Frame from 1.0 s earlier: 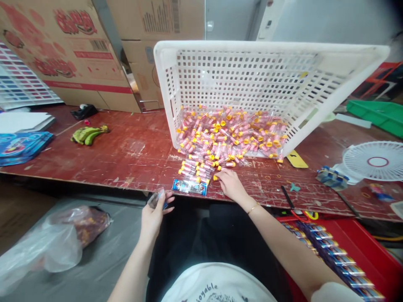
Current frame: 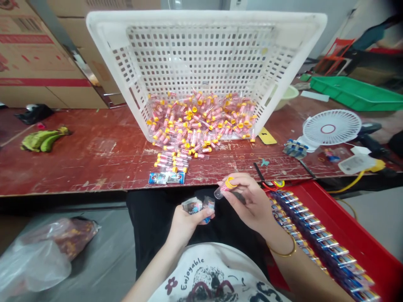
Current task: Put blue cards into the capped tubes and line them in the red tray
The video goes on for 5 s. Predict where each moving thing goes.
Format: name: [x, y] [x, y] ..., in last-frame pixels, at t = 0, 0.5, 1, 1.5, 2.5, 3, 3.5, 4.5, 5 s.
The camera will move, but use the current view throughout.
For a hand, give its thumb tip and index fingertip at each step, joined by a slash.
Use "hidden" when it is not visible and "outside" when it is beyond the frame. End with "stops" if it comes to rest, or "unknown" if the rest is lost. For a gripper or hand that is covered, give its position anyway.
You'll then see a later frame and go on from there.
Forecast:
stack of blue cards: [198, 208] [199, 209] [202, 205] [212, 210] [216, 209] [212, 207] [163, 207] [194, 208] [192, 206]
yellow-capped clear tube: [224, 188] [214, 191] [217, 202] [239, 198] outside hidden hidden hidden hidden
yellow-capped clear tube: hidden hidden hidden hidden hidden hidden [170, 164] [214, 185] [210, 191]
left hand: [212, 209]/[208, 208] [212, 203]/[214, 204] [218, 204]/[219, 203] [223, 203]/[225, 201] [227, 210]/[226, 206] [225, 208]/[223, 204] [174, 199]/[177, 199] [208, 206]/[207, 204] [211, 209]/[205, 204]
right hand: [227, 193]/[229, 186] [217, 191]/[219, 185] [209, 218]/[216, 195] [252, 191]/[252, 192] [379, 269]/[382, 271] [348, 235]/[352, 233] [166, 172]/[164, 168] [214, 188]/[215, 187] [207, 191]/[209, 189]

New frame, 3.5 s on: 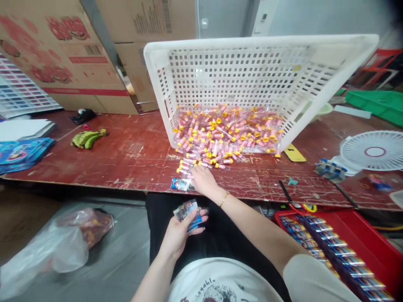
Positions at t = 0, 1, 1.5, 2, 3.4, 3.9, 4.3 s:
stack of blue cards: [188, 214] [220, 220] [219, 218] [228, 211] [249, 226] [221, 212] [225, 213]
yellow-capped clear tube: [194, 171] [239, 198] [234, 204] [238, 214] outside hidden hidden
yellow-capped clear tube: [222, 166] [222, 166] [222, 166] [222, 166] [222, 166] [222, 165] [240, 187]
left hand: [199, 208]/[201, 207] [237, 221]/[233, 218] [239, 225]/[230, 218] [245, 209]/[245, 213] [263, 228]/[261, 226] [234, 211]/[233, 212] [241, 218]/[234, 216]
right hand: [190, 178]/[190, 175] [249, 205]/[251, 204] [239, 206]/[243, 204] [231, 232]/[241, 203] outside [221, 165]/[222, 162] [245, 189]/[248, 179]

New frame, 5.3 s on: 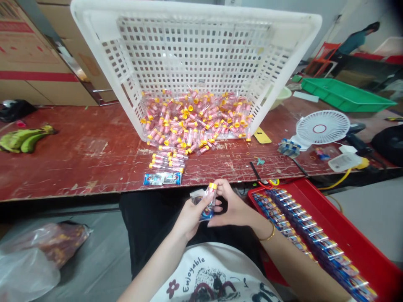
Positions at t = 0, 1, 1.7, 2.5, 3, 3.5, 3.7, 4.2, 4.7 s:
stack of blue cards: [200, 200] [222, 214] [226, 215] [200, 203] [204, 204] [204, 199] [208, 198] stops
yellow-capped clear tube: [210, 199] [292, 199] outside hidden hidden hidden hidden hidden hidden
yellow-capped clear tube: hidden hidden hidden [210, 156] [224, 183] [214, 199] [221, 198] stops
left hand: [214, 194]/[216, 196] [238, 214]/[237, 207] [239, 217]/[237, 207] [211, 199]/[211, 200] [222, 207]/[214, 204] [218, 194]/[220, 195] [222, 196]/[222, 194] [224, 202]/[221, 196] [225, 201]/[224, 198]
right hand: [208, 220]/[212, 190] [299, 201]/[298, 205] [398, 273]/[399, 272] [207, 160]/[204, 155] [219, 192]/[225, 173] [213, 226]/[215, 190] [211, 216]/[219, 189] [218, 209]/[221, 192] [214, 217]/[221, 192]

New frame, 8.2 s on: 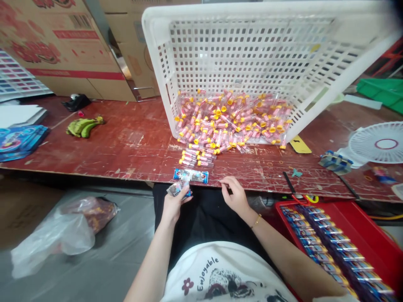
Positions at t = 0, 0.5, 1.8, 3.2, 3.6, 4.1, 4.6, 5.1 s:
stack of blue cards: [179, 190] [182, 194] [238, 210] [246, 209] [263, 220] [254, 211] [244, 197] [189, 176]
yellow-capped clear tube: [205, 164] [204, 164] [257, 210] [267, 210] outside outside hidden hidden
left hand: [189, 187]/[186, 186] [189, 190]/[190, 191] [259, 214]/[256, 211] [262, 210]/[259, 208] [281, 222]/[271, 214] [269, 209]/[262, 207] [257, 198]/[251, 196] [199, 172]/[201, 177]
right hand: [224, 187]/[219, 184] [207, 168]/[204, 165] [241, 225]/[256, 203] [269, 211]/[268, 203] outside outside [394, 256]/[395, 253] [205, 159]/[199, 157]

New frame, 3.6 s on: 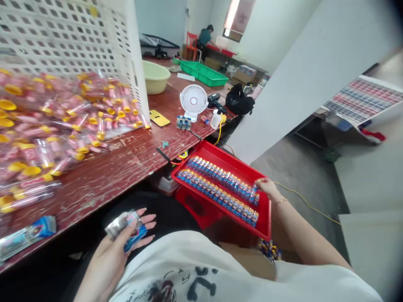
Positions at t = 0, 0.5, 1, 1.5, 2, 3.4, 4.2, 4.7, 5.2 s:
stack of blue cards: [127, 229] [120, 226] [84, 230] outside outside [18, 194] [76, 174] [116, 181] [129, 182]
yellow-capped clear tube: hidden hidden hidden outside outside [53, 182] [105, 167] [259, 192] [253, 196]
left hand: [139, 216]/[142, 210] [131, 211]/[135, 208] [96, 219]/[105, 216] outside outside [41, 178]/[61, 181] [92, 164]/[103, 169] [128, 173]/[132, 176] [140, 175]/[142, 178]
right hand: [251, 176]/[251, 177] [257, 186]/[259, 185] [217, 167]/[217, 165] [3, 220]/outside outside [46, 206]/[44, 171] [112, 154]/[121, 157] [259, 183]/[260, 184] [253, 187]/[254, 188]

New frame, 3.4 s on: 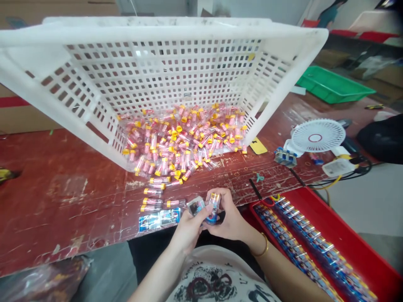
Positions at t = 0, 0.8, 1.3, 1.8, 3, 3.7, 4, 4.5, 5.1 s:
stack of blue cards: [197, 207] [219, 200] [234, 211] [242, 216] [232, 218] [242, 219] [245, 218] [241, 222] [187, 227]
yellow-capped clear tube: [213, 207] [238, 203] outside outside outside [378, 301] [378, 301] hidden hidden
left hand: [212, 205]/[213, 204] [232, 198]/[230, 199] [245, 209]/[240, 207] [252, 213]/[247, 212] [242, 213]/[237, 212] [253, 218]/[246, 213] [256, 217]/[248, 213] [251, 219]/[247, 214] [193, 218]/[197, 219]
right hand: [207, 223]/[212, 198] [250, 197]/[248, 196] outside [385, 294]/[387, 296] outside/[397, 300] outside/[385, 289] outside/[383, 287] [373, 294]/[388, 283] [195, 181]/[186, 179]

